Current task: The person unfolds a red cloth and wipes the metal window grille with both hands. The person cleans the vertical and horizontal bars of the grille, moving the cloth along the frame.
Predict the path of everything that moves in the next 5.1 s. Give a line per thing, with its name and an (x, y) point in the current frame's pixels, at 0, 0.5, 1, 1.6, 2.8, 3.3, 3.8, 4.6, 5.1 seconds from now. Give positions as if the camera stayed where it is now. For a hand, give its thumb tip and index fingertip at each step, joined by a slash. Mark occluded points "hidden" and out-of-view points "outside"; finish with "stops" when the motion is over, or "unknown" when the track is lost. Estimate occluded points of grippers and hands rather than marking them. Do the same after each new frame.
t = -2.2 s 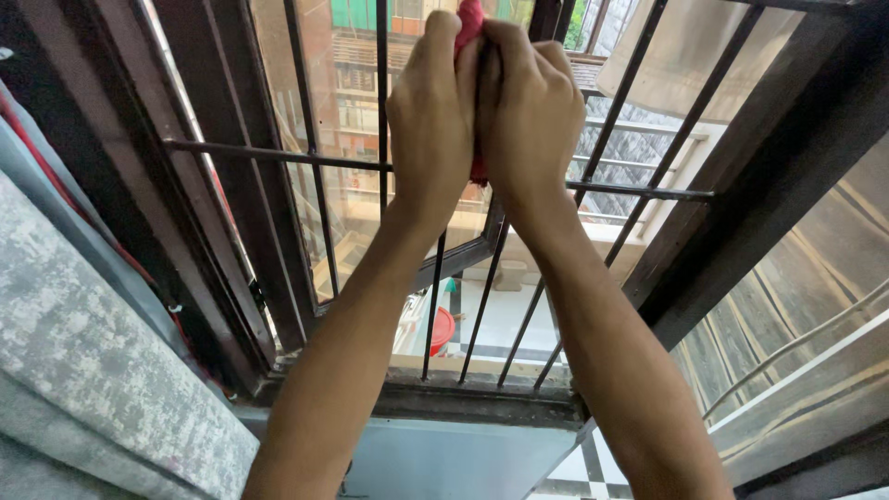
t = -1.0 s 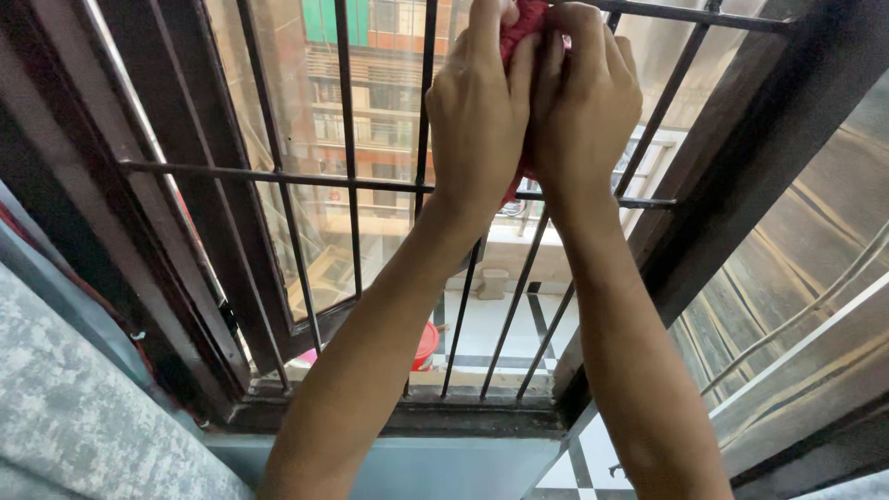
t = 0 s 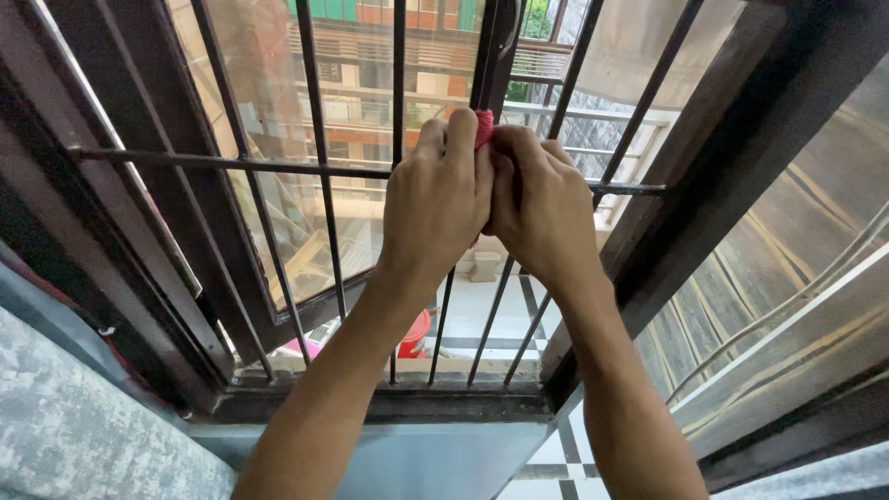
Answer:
red cloth: (485, 156) (489, 168) (492, 94) (494, 93) (552, 117) (535, 166) (528, 218) (526, 225) (523, 218)
left hand: (490, 138)/(469, 125) (489, 132)/(476, 133) (496, 28)/(483, 32) (496, 21)/(481, 8) (555, 23)/outside (532, 90)/(524, 87) (503, 151)/(503, 133) (518, 179)/(502, 166) (519, 168)/(510, 158)
right hand: (499, 155)/(493, 138) (498, 152)/(505, 127) (509, 62)/(511, 26) (512, 45)/(520, 8) (580, 34)/(576, 10) (555, 99)/(553, 86) (530, 153)/(534, 141) (527, 177)/(527, 170) (527, 179)/(530, 162)

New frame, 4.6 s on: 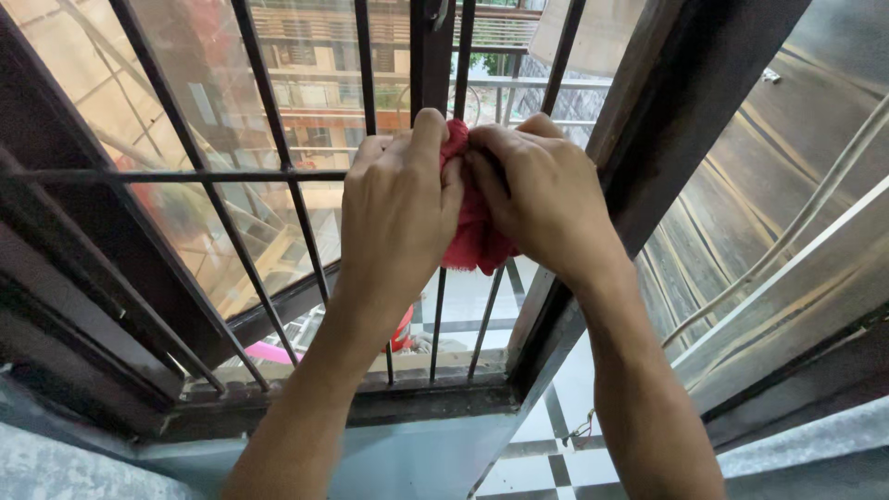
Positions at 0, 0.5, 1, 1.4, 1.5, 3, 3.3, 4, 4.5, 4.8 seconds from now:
red cloth: (472, 206) (466, 199) (501, 97) (508, 63) (504, 63) (617, 78) (610, 94) (583, 211) (584, 218) (579, 204)
left hand: (461, 156)/(441, 142) (457, 142)/(446, 132) (494, 9)/outside outside outside outside (611, 1)/outside (564, 137)/(552, 111) (569, 145)/(560, 128) (582, 125)/(560, 134)
right hand: (468, 153)/(469, 145) (468, 155)/(471, 135) (515, 22)/outside outside outside outside (628, 13)/(641, 14) (580, 142)/(601, 129) (587, 147)/(605, 137) (589, 141)/(605, 138)

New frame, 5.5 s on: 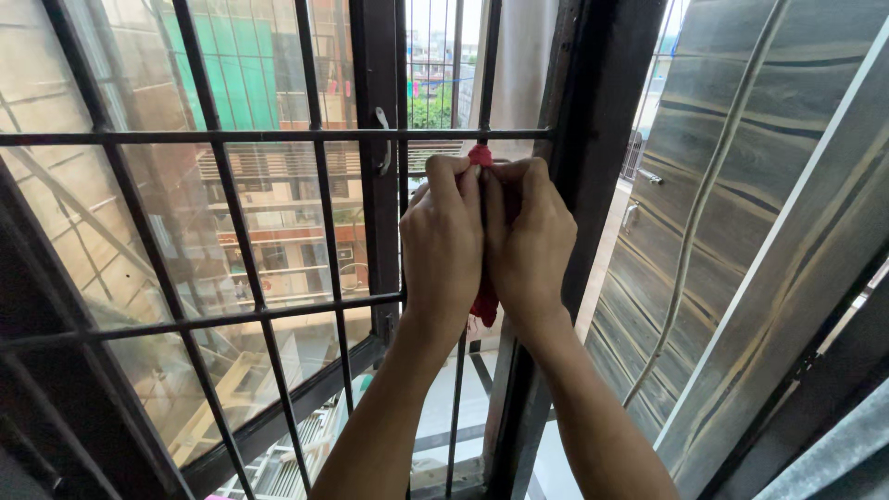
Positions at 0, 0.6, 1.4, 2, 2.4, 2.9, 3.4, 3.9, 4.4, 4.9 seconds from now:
red cloth: (483, 236) (474, 215) (345, 214) (359, 227) (353, 243) (343, 298) (349, 320) (354, 329) (329, 311) (330, 244)
left hand: (474, 166)/(462, 170) (462, 143)/(451, 151) (329, 160)/(317, 155) (340, 162)/(328, 155) (334, 178)/(326, 174) (321, 242)/(311, 239) (314, 253)/(308, 258) (329, 270)/(317, 274) (306, 247)/(296, 247) (304, 174)/(293, 175)
right hand: (491, 173)/(502, 175) (480, 149)/(494, 152) (345, 163)/(355, 158) (358, 164)/(365, 156) (348, 178)/(358, 174) (340, 244)/(347, 235) (338, 262)/(347, 255) (341, 278)/(355, 271) (330, 256)/(338, 251) (330, 183)/(338, 181)

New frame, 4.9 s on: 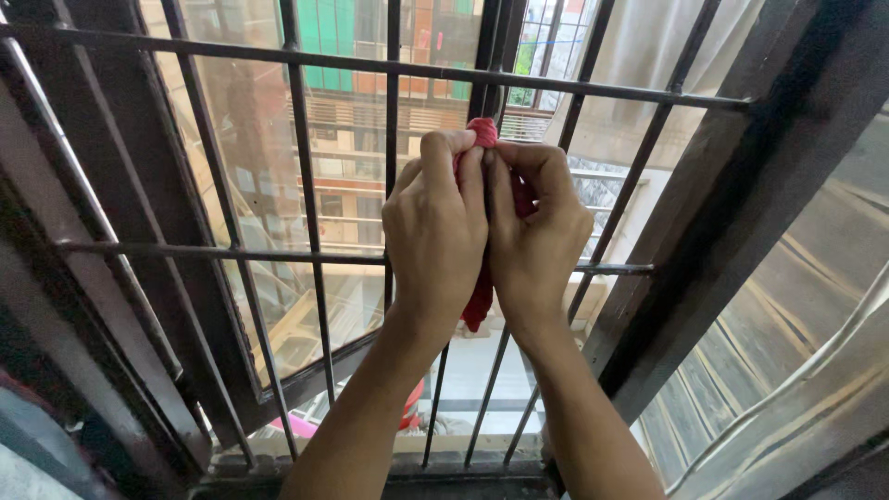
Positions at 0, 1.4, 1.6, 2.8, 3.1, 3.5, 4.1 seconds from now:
red cloth: (485, 225) (415, 204) (422, 207) (418, 293) (416, 309) (420, 325) (408, 318)
left hand: (476, 142)/(462, 142) (396, 120)/(382, 105) (408, 118)/(399, 100) (406, 222)/(395, 211) (404, 230)/(400, 213) (393, 248)/(388, 235) (395, 239)/(383, 236)
right hand: (495, 156)/(502, 153) (426, 122)/(430, 104) (434, 117)/(436, 101) (424, 222)/(430, 217) (420, 232)/(426, 223) (415, 242)/(423, 238) (412, 241)/(416, 232)

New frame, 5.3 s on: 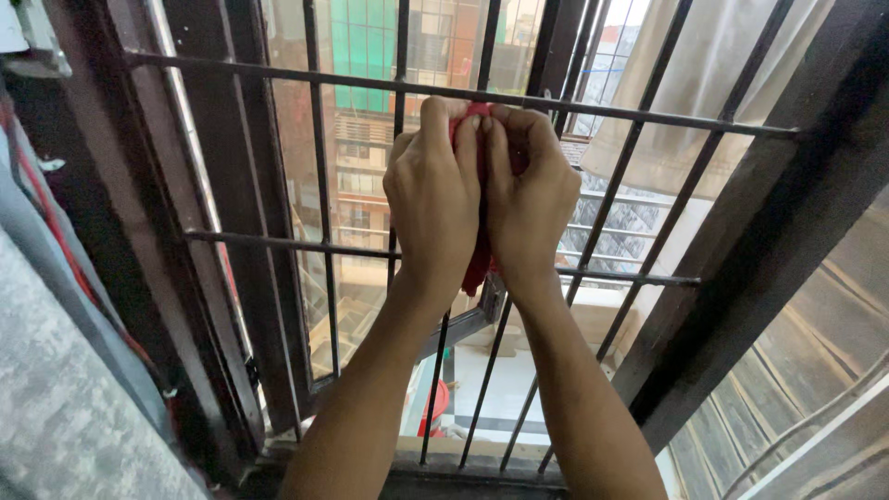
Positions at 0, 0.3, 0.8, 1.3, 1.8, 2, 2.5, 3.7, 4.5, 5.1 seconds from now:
red cloth: (481, 200) (454, 194) (412, 188) (412, 224) (408, 279) (404, 291) (407, 313) (399, 211) (339, 156) (318, 169)
left hand: (471, 113)/(458, 120) (444, 124)/(434, 114) (398, 114)/(383, 103) (400, 158)/(390, 153) (395, 214)/(384, 208) (396, 224)/(381, 216) (369, 244)/(367, 218) (384, 143)/(370, 143) (296, 73)/(282, 60) (283, 81)/(275, 71)
right hand: (495, 119)/(499, 113) (458, 128)/(467, 120) (411, 120)/(419, 106) (423, 159)/(427, 155) (413, 217)/(417, 214) (405, 227)/(411, 222) (391, 242)/(401, 236) (404, 145)/(409, 134) (322, 78)/(343, 72) (314, 89)/(324, 83)

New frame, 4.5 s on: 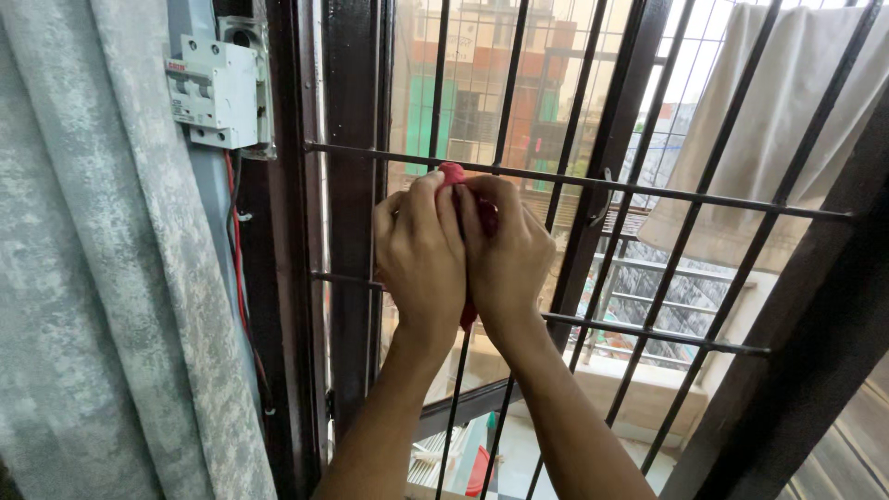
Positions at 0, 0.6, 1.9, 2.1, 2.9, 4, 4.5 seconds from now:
red cloth: (467, 244) (440, 249) (447, 355) (442, 344) (442, 284) (420, 253) (380, 239)
left hand: (446, 190)/(438, 182) (426, 189)/(420, 181) (419, 296)/(413, 276) (426, 280)/(419, 271) (437, 231)/(425, 221) (408, 185)/(398, 177) (366, 173)/(357, 164)
right hand: (462, 192)/(475, 188) (444, 193)/(451, 188) (436, 288)/(442, 291) (439, 280)/(443, 283) (448, 233)/(452, 231) (422, 194)/(430, 187) (380, 180)/(391, 177)

